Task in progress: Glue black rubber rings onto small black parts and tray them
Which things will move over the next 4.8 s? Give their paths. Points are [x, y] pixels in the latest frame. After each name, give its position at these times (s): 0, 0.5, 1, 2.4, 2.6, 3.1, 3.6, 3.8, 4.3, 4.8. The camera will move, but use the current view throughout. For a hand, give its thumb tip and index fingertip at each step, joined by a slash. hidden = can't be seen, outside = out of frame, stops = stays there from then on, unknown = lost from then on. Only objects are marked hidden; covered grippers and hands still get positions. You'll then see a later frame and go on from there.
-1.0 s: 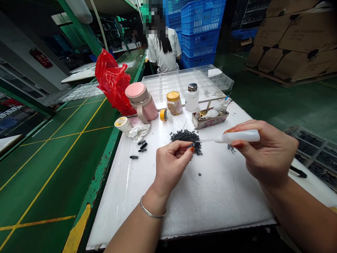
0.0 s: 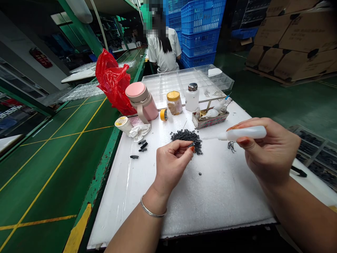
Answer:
white glue bottle: [246, 134] [232, 133] [222, 145] [234, 151] [231, 153] [226, 154] [226, 153] stops
tiny black rubber ring: [193, 144] [193, 143] [198, 146] [193, 150] [193, 151] [195, 152] [197, 156] stops
small black plastic part: hidden hidden [202, 145] [207, 154] [206, 157] [201, 160] stops
left hand: [195, 148]/[194, 145] [196, 147]/[195, 144] [199, 149]/[199, 146] [196, 151]/[191, 148] [195, 151]/[192, 147] [196, 151]/[193, 150] [198, 153]/[193, 149] [199, 155]/[194, 150] stops
right hand: [235, 137]/[237, 130] [213, 140]/[219, 133] [202, 147]/[205, 150] [209, 154]/[217, 160] [207, 157]/[215, 162] [202, 160]/[211, 164] stops

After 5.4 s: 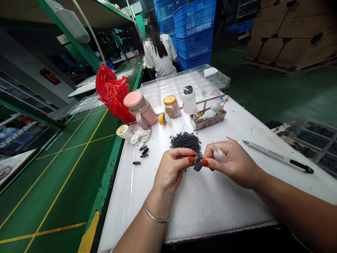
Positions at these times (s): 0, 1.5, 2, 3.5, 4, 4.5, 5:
small black plastic part: [198, 164] [200, 159] [199, 155] [198, 155] [198, 154] [197, 154] [199, 151]
left hand: [197, 159]/[192, 154] [194, 153]/[194, 148] [197, 155]/[198, 151] [196, 154]/[197, 153] [196, 152]/[194, 146] [195, 152]/[196, 149] [200, 154]/[196, 146]
right hand: [198, 163]/[210, 168] [201, 157]/[212, 163] [201, 154]/[208, 160] [200, 154]/[208, 161] [199, 152]/[207, 158] [200, 153]/[207, 158] [201, 152]/[205, 156]

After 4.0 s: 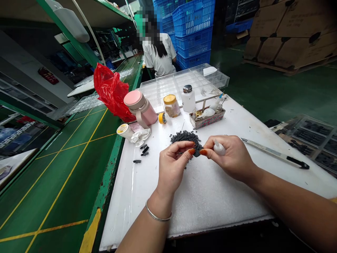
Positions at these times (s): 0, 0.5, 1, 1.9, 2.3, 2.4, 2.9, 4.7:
white glue bottle: [220, 148] [218, 149] [220, 148] [226, 112] [210, 99] [217, 89] [235, 87] hidden
small black plastic part: [197, 151] [196, 151] [198, 149] [179, 142] [173, 140] [170, 140] [169, 135] [174, 141]
left hand: [195, 150]/[194, 144] [194, 150]/[195, 146] [199, 152]/[195, 144] [181, 144]/[178, 139] [174, 141]/[173, 138] [172, 140]/[171, 138] [169, 140]/[166, 137] [169, 138]/[170, 145]
right hand: [199, 150]/[207, 156] [199, 150]/[206, 156] [200, 149]/[205, 153] [209, 117]/[207, 113] [204, 104]/[200, 100] [212, 94]/[210, 88] [222, 92]/[223, 88] unknown

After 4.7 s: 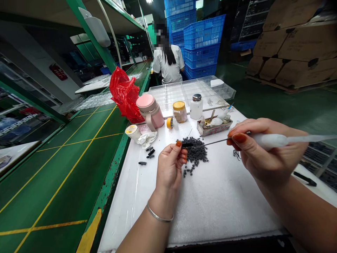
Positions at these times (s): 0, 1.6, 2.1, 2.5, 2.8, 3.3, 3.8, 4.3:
white glue bottle: hidden [249, 144] [273, 131] [292, 120] [311, 110] [304, 113] [293, 108] [250, 97]
small black plastic part: [185, 145] [182, 143] [182, 144] [183, 144] [195, 150] [201, 152] [201, 151] [197, 150]
thin metal rod: hidden [211, 141] [227, 128] [239, 118] [249, 109] [246, 113] [244, 110] [231, 105]
left hand: [182, 142]/[181, 149] [176, 144]/[176, 145] [176, 144]/[176, 145] [177, 143]/[177, 145] [197, 152]/[193, 149] [200, 154]/[198, 151] [199, 152]/[198, 151] [196, 150]/[193, 149]

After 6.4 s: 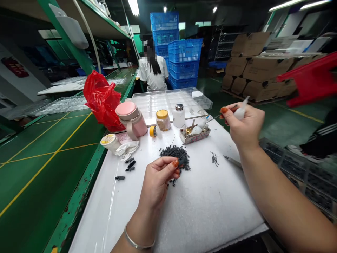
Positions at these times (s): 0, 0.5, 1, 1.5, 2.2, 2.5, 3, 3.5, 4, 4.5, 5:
white glue bottle: [240, 112] [213, 118] [185, 156] [191, 162] [198, 161] [198, 161] [196, 162] [196, 161] [195, 161] [195, 165] [193, 156]
small black plastic part: [180, 163] [177, 164] [171, 157] [176, 161] [181, 159] [182, 159] [181, 160] [180, 159] [180, 159] [178, 164] [179, 164]
thin metal rod: [214, 118] [202, 122] hidden hidden hidden hidden hidden hidden hidden hidden hidden
left hand: [180, 162]/[178, 161] [179, 159]/[176, 159] [170, 157]/[168, 155] [175, 159]/[174, 159] [179, 165]/[182, 157] [180, 164]/[182, 158] [180, 163]/[180, 159] [179, 163]/[178, 157] [179, 163]/[179, 157] [176, 160]/[178, 155] [177, 162]/[178, 160]
right hand: [223, 109]/[222, 113] [209, 118]/[209, 118] [171, 164]/[174, 164] [178, 163]/[181, 166] [180, 163]/[189, 172] [181, 162]/[190, 172] [180, 163]/[188, 173] [179, 162]/[187, 171] [178, 163]/[187, 171] [179, 166]/[183, 171] [180, 161]/[180, 166]

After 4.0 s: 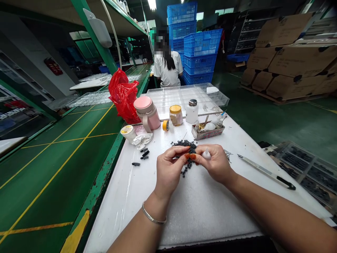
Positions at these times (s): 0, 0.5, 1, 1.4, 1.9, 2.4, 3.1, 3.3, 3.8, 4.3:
left hand: [190, 154]/[190, 149] [187, 151]/[190, 147] [189, 153]/[189, 152] [189, 152]/[188, 153] [188, 154]/[186, 155] [187, 153]/[186, 155] [187, 150]/[186, 152] [187, 151]/[187, 153] [186, 151]/[185, 153] [186, 150]/[186, 148]
right hand: [190, 154]/[198, 164] [190, 157]/[194, 162] [191, 153]/[190, 158] [190, 157]/[192, 160] [187, 159]/[189, 162] [187, 159]/[190, 161] stops

